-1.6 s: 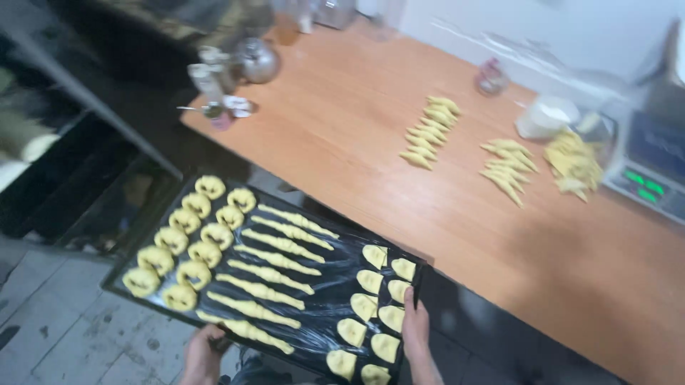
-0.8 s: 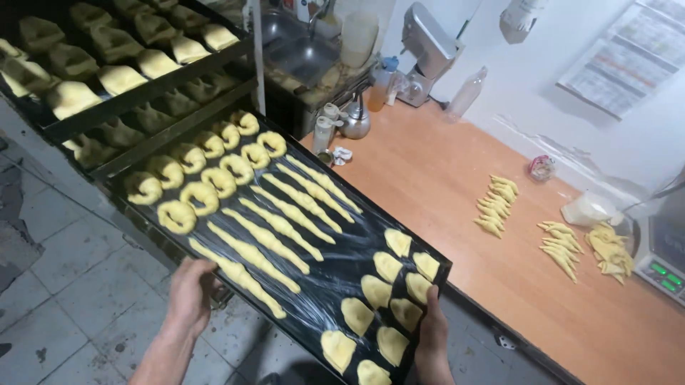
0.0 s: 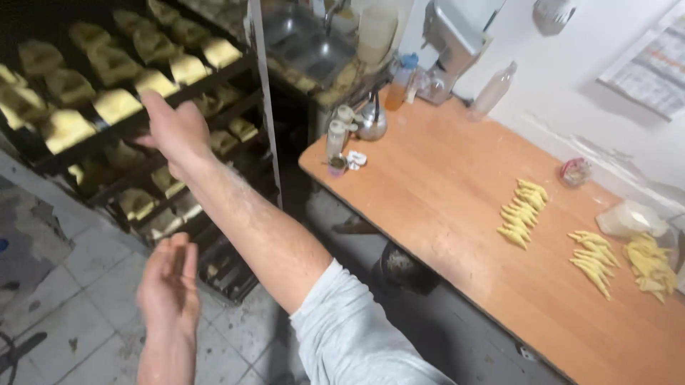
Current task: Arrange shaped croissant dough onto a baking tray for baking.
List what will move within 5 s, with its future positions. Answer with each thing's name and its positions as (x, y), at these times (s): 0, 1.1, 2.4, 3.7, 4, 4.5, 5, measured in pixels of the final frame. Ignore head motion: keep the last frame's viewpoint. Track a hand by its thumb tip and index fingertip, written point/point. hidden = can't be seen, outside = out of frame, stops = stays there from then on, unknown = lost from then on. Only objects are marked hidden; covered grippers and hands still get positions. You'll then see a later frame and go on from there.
black baking tray with folded pastries: (112, 70) (466, 366) (533, 345) (535, 361) stops
rolled croissant dough: (513, 237) (513, 237) (506, 254) (556, 321) (495, 266) (487, 270) (486, 268)
left hand: (158, 253)/(165, 247) (403, 314)/(410, 314) (460, 323)/(450, 319) (535, 279)/(540, 286) (485, 278)/(488, 277) (481, 275)/(481, 273) (481, 278)/(484, 270)
right hand: (144, 91)/(162, 117) outside (510, 250)/(506, 248) (603, 330)/(590, 327) (500, 288)/(497, 279) (488, 278)/(492, 275) (510, 272)/(511, 272)

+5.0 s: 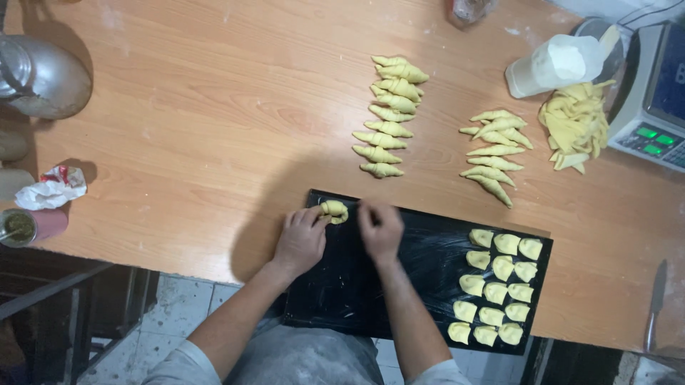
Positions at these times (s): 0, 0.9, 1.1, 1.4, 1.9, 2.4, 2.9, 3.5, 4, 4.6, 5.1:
rolled croissant dough: (381, 169) (342, 256) (350, 258) (350, 271) (324, 241) stops
rolled croissant dough: (377, 155) (377, 155) (377, 155) (377, 155) (377, 155) (377, 155) (377, 155) (325, 213) (337, 289) (340, 281) (320, 260)
left hand: (325, 233)/(328, 218) (322, 259)/(326, 237) (321, 259)/(330, 241) (302, 256)/(311, 255) (312, 264)/(315, 259) (317, 249)/(321, 243) (313, 267)/(320, 250) (305, 255)/(309, 236) (334, 296)/(327, 256) (302, 263)/(317, 256) (305, 283)/(314, 277)
right hand: (362, 208)/(365, 206) (379, 262)/(362, 241) (383, 266)/(370, 245) (401, 276)/(391, 256) (339, 265)/(328, 250) (329, 253)/(330, 247) (349, 247)/(347, 239) (340, 229)/(345, 219) (362, 275)/(366, 257) (388, 288)/(378, 271) (327, 294)/(321, 282)

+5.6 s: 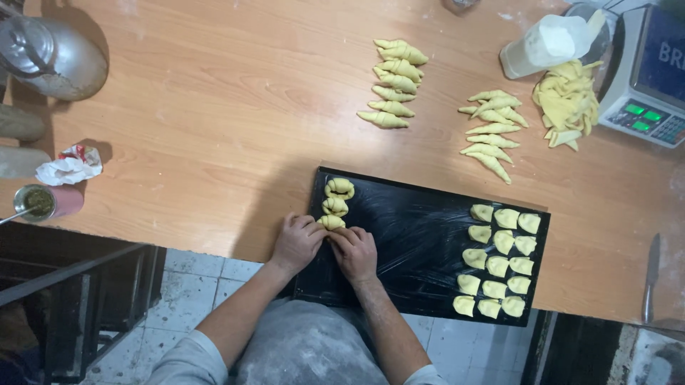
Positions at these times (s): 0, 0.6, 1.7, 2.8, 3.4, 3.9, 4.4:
rolled croissant dough: (383, 120) (383, 120) (344, 310) (329, 243) stops
rolled croissant dough: (392, 108) (392, 108) (392, 108) (392, 108) (386, 107) (342, 230) (331, 345)
left hand: (323, 237)/(323, 232) (321, 265)/(328, 249) (289, 264)/(307, 260) (321, 258)/(323, 254) (313, 267)/(317, 253) (326, 248)/(324, 219) (283, 308)/(302, 320)
right hand: (334, 242)/(331, 233) (381, 142)/(389, 118) (409, 306)/(393, 297) (330, 270)/(328, 259) (382, 123)/(389, 93) (353, 232)/(350, 217) (408, 332)/(393, 346)

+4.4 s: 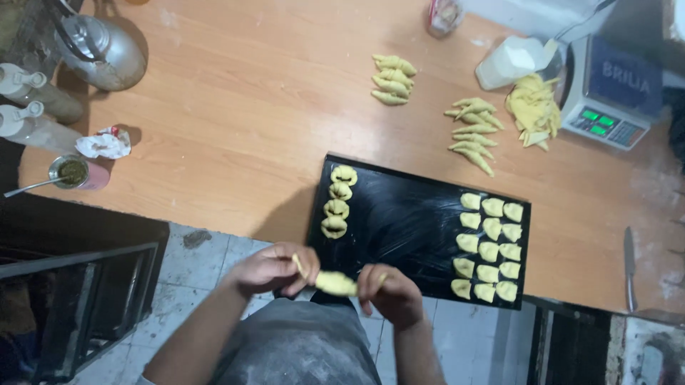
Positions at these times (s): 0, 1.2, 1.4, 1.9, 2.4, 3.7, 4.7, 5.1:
rolled croissant dough: (336, 283) (324, 242) (324, 240) (331, 252) stops
rolled croissant dough: (390, 97) (390, 97) (390, 97) (390, 97) (364, 169) (320, 254) (322, 264) (328, 277)
left hand: (291, 250)/(309, 262) (319, 256)/(318, 253) (317, 256)/(318, 252) (304, 251)/(305, 246) (334, 215)/(330, 195) (310, 272)/(313, 269) (310, 287)/(317, 277) (302, 263)/(303, 257)
right hand: (406, 271)/(392, 282) (325, 266)/(324, 255) (332, 268)/(325, 253) (391, 101)/(396, 75) (376, 174)/(376, 162) (326, 275)/(320, 267) (327, 288)/(325, 278) (381, 225)/(379, 220)

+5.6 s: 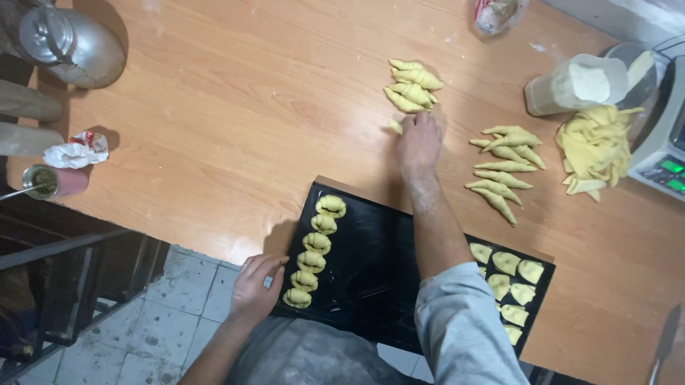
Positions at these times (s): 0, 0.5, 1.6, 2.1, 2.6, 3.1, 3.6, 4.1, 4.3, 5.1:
rolled croissant dough: (400, 127) (381, 250) (381, 223) stops
rolled croissant dough: (413, 93) (413, 93) (413, 93) (413, 93) (413, 93) (413, 93) (422, 102) (395, 229) (405, 247) (375, 245)
left hand: (281, 267)/(283, 257) (353, 255)/(363, 237) (370, 239)/(376, 232) (369, 242)/(374, 235) (375, 236)/(373, 231) (370, 244)/(371, 237) (355, 263)/(361, 251) (379, 254)/(383, 222) (383, 264)/(388, 244) (361, 271)/(366, 264)
right hand: (402, 129)/(407, 120) (389, 266)/(399, 238) (385, 247)/(381, 234) (390, 244)/(388, 234) (381, 238)/(386, 232) (385, 249)/(382, 235) (417, 113)/(436, 89) (387, 232)/(396, 208) (438, 261)/(421, 233) (382, 288)/(378, 275)

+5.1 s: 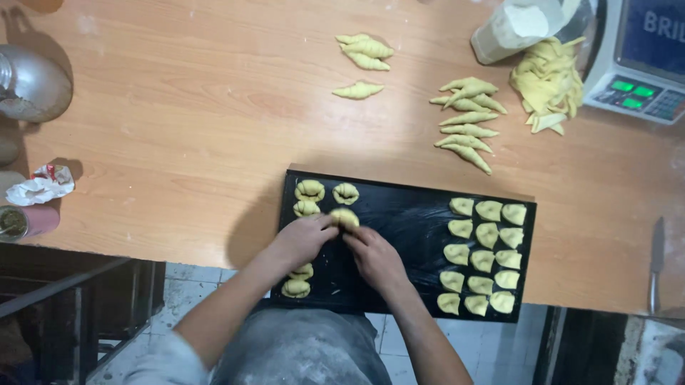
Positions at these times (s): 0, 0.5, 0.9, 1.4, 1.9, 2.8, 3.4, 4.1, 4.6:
rolled croissant dough: (359, 91) (359, 91) (359, 91) (330, 92) (302, 91) (340, 280) (337, 230) (339, 230) (327, 223)
left hand: (329, 242)/(333, 236) (336, 224)/(339, 218) (328, 239)/(337, 224) (305, 228)/(307, 215) (251, 264)/(255, 255) (292, 263)/(305, 262) (327, 248)/(331, 239) (329, 249)/(332, 242) (317, 263)/(325, 248)
right hand: (351, 255)/(345, 242) (345, 229)/(345, 221) (365, 207)/(365, 204) (345, 104)/(345, 97) (310, 97)/(300, 84) (401, 290)/(388, 278) (346, 253)/(339, 239) (339, 247)/(341, 241) (368, 70)/(373, 37)

